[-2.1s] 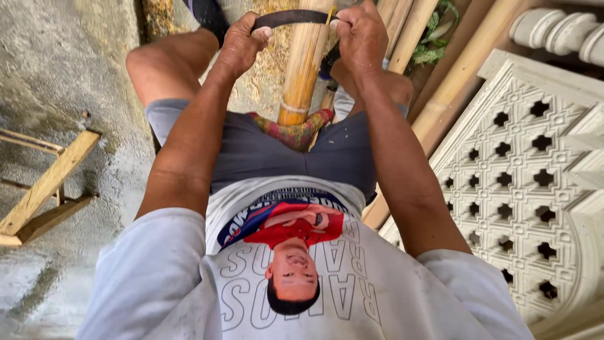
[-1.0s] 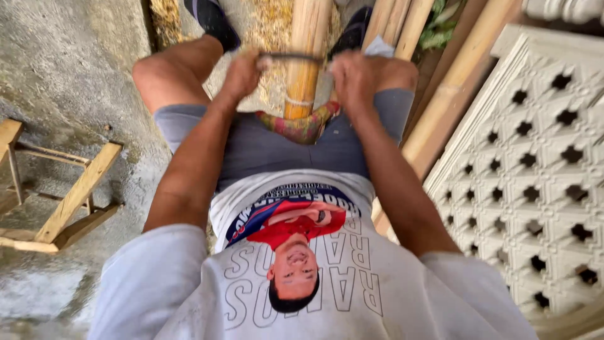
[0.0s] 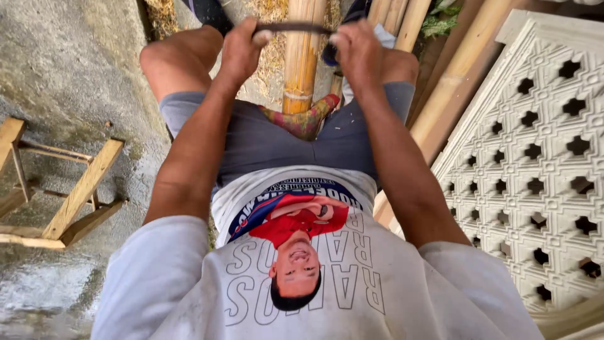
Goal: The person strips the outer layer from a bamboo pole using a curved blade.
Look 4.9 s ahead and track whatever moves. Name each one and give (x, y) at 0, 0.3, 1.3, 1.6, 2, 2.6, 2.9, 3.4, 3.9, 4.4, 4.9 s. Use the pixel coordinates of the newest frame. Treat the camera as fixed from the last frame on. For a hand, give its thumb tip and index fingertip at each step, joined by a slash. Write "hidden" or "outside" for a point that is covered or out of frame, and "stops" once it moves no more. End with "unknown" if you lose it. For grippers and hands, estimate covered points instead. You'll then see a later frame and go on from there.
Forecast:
curved dark blade: (293, 26) (288, 71) (294, 22) (288, 76) (290, 91) (289, 67) (287, 93) (297, 87) (296, 92) (295, 22) (293, 13)
left hand: (271, 44)/(263, 44) (269, 77)/(262, 79) (270, 45)/(256, 47) (269, 81)/(257, 81) (272, 91)/(260, 91) (267, 81)/(255, 83) (267, 98)/(255, 98) (273, 91)/(264, 89) (276, 95)/(265, 93) (276, 36)/(259, 41) (271, 29)/(258, 39)
right hand: (338, 47)/(337, 51) (324, 78)/(327, 75) (338, 30)/(335, 29) (333, 73)/(331, 77) (330, 91)/(328, 87) (329, 78)/(327, 83) (324, 97)/(326, 98) (332, 92)/(337, 95) (332, 94)/(334, 96) (335, 33)/(337, 26) (335, 22)/(338, 16)

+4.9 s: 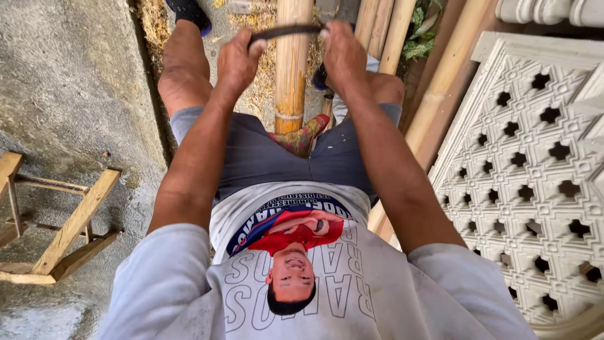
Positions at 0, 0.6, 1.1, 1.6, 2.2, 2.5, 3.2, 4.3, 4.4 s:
curved dark blade: (286, 29) (288, 61) (284, 70) (288, 58) (288, 85) (290, 82) (294, 51) (291, 72) (291, 42)
left hand: (265, 45)/(253, 54) (269, 68)/(257, 70) (268, 74)/(258, 74) (269, 68)/(258, 69) (269, 93)/(259, 94) (268, 93)/(261, 94) (277, 60)/(266, 64) (276, 69)/(268, 73) (276, 52)/(267, 58)
right hand: (326, 37)/(329, 32) (326, 64)/(329, 61) (323, 70)/(326, 65) (324, 66)/(327, 62) (322, 92)/(327, 89) (322, 90)/(324, 82) (332, 59)/(333, 56) (324, 75)/(327, 71) (327, 54)/(329, 53)

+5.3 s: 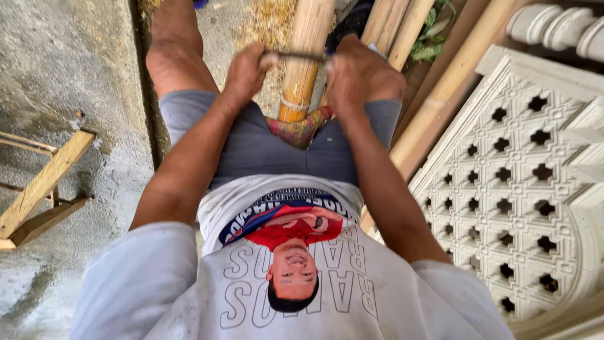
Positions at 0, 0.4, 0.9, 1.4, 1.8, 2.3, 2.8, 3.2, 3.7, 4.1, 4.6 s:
curved dark blade: (296, 55) (293, 77) (291, 64) (288, 100) (302, 53) (295, 70) (298, 82) (297, 75) (291, 72) (289, 66) (300, 51)
left hand: (280, 58)/(266, 61) (276, 73)/(265, 75) (275, 64)/(264, 64) (274, 98)/(265, 96) (282, 60)/(268, 61) (277, 74)/(261, 77) (279, 84)/(265, 84) (278, 79)/(263, 81) (274, 81)/(264, 81) (273, 75)/(268, 73) (281, 70)/(271, 74)
right hand: (331, 67)/(334, 60) (325, 82)/(329, 78) (325, 74)/(329, 71) (319, 112)/(323, 110) (334, 65)/(339, 60) (325, 77)/(330, 71) (323, 86)/(327, 81) (325, 83)/(330, 80) (322, 84)/(327, 81) (321, 79)/(326, 78) (329, 61)/(335, 49)

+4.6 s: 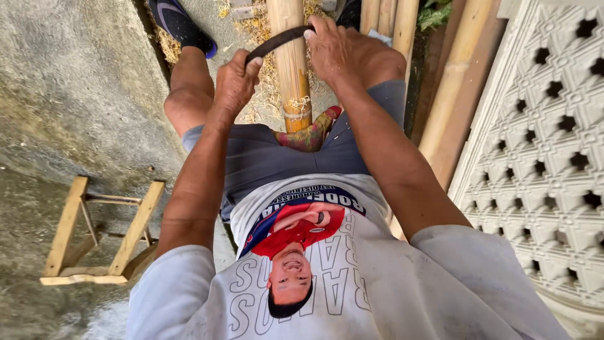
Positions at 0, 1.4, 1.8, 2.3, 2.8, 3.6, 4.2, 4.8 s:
curved dark blade: (277, 40) (272, 38) (272, 33) (278, 62) (277, 71) (283, 93) (281, 65) (287, 86)
left hand: (262, 64)/(257, 71) (254, 54)/(242, 59) (254, 46)/(241, 51) (261, 75)/(248, 80) (260, 80)/(247, 82) (268, 101)/(255, 104) (266, 81)/(253, 85) (271, 104)/(259, 106)
right hand: (310, 40)/(314, 26) (305, 35)/(310, 23) (303, 25)/(309, 14) (307, 59)/(314, 51) (312, 69)/(314, 69) (316, 87)/(315, 86) (309, 57)/(308, 42) (319, 86)/(315, 76)

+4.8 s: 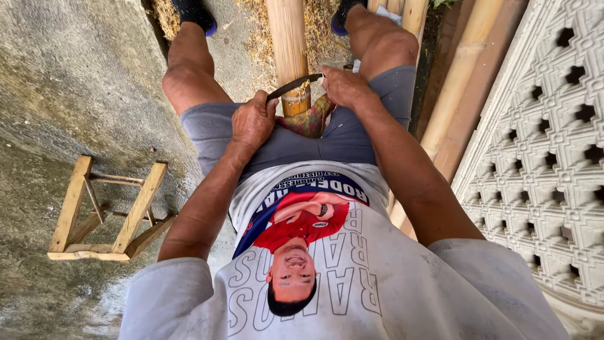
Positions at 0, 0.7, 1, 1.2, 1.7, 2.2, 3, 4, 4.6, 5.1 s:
curved dark blade: (293, 84) (286, 65) (288, 93) (282, 74) (287, 95) (280, 86) (243, 72) (274, 21) (280, 32) (284, 64)
partly stripped bamboo pole: (290, 53) (290, 53) (290, 53) (290, 53) (290, 53) (290, 53) (290, 53) (281, 76) (286, 56) (286, 56)
left hand: (276, 102)/(264, 105) (271, 85)/(260, 90) (274, 106)/(262, 109) (266, 91)/(254, 95) (268, 108)/(257, 110) (262, 102)/(252, 105) (234, 105)/(236, 115) (267, 56)/(264, 63) (264, 48)/(254, 57) (268, 69)/(257, 74)
right hand: (325, 83)/(322, 73) (319, 56)/(316, 46) (323, 83)/(319, 82) (321, 70)/(317, 75) (322, 83)/(321, 86) (321, 91)/(320, 91) (297, 99)/(305, 63) (300, 138)/(300, 115) (312, 28)/(312, 15) (314, 53)/(317, 43)

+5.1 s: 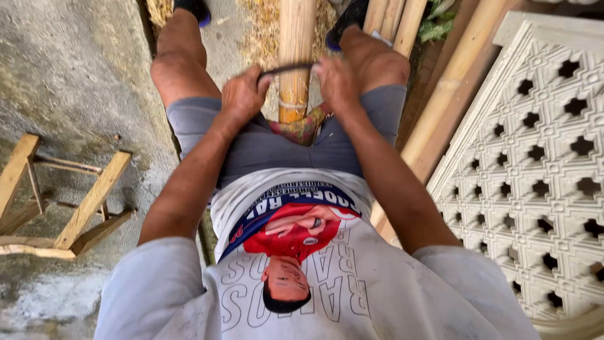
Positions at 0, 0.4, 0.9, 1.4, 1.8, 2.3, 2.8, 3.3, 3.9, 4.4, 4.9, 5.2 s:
curved dark blade: (287, 68) (291, 79) (287, 93) (290, 45) (286, 79) (291, 88) (261, 51) (272, 52) (234, 22) (249, 24) (261, 37) (263, 41)
partly stripped bamboo pole: (296, 55) (296, 55) (296, 55) (296, 55) (296, 55) (296, 55) (296, 55) (296, 55) (306, 42) (303, 28) (308, 16) (317, 8)
left hand: (273, 71)/(260, 73) (275, 83)/(263, 84) (273, 96)/(260, 97) (272, 53)/(262, 58) (272, 88)/(262, 90) (274, 99)/(265, 102) (250, 85)/(249, 92) (257, 81)/(256, 90) (233, 60)/(234, 68) (245, 58)/(247, 65) (256, 64)/(257, 70) (258, 70)/(258, 76)
right hand: (316, 62)/(321, 54) (319, 72)/(322, 66) (316, 92)/(319, 85) (317, 47)/(323, 44) (312, 80)/(318, 74) (316, 91)/(324, 84) (309, 83)/(327, 58) (312, 90)/(319, 93) (304, 100)/(310, 83) (295, 96)/(288, 75) (290, 89)/(298, 66) (291, 64)/(321, 49)

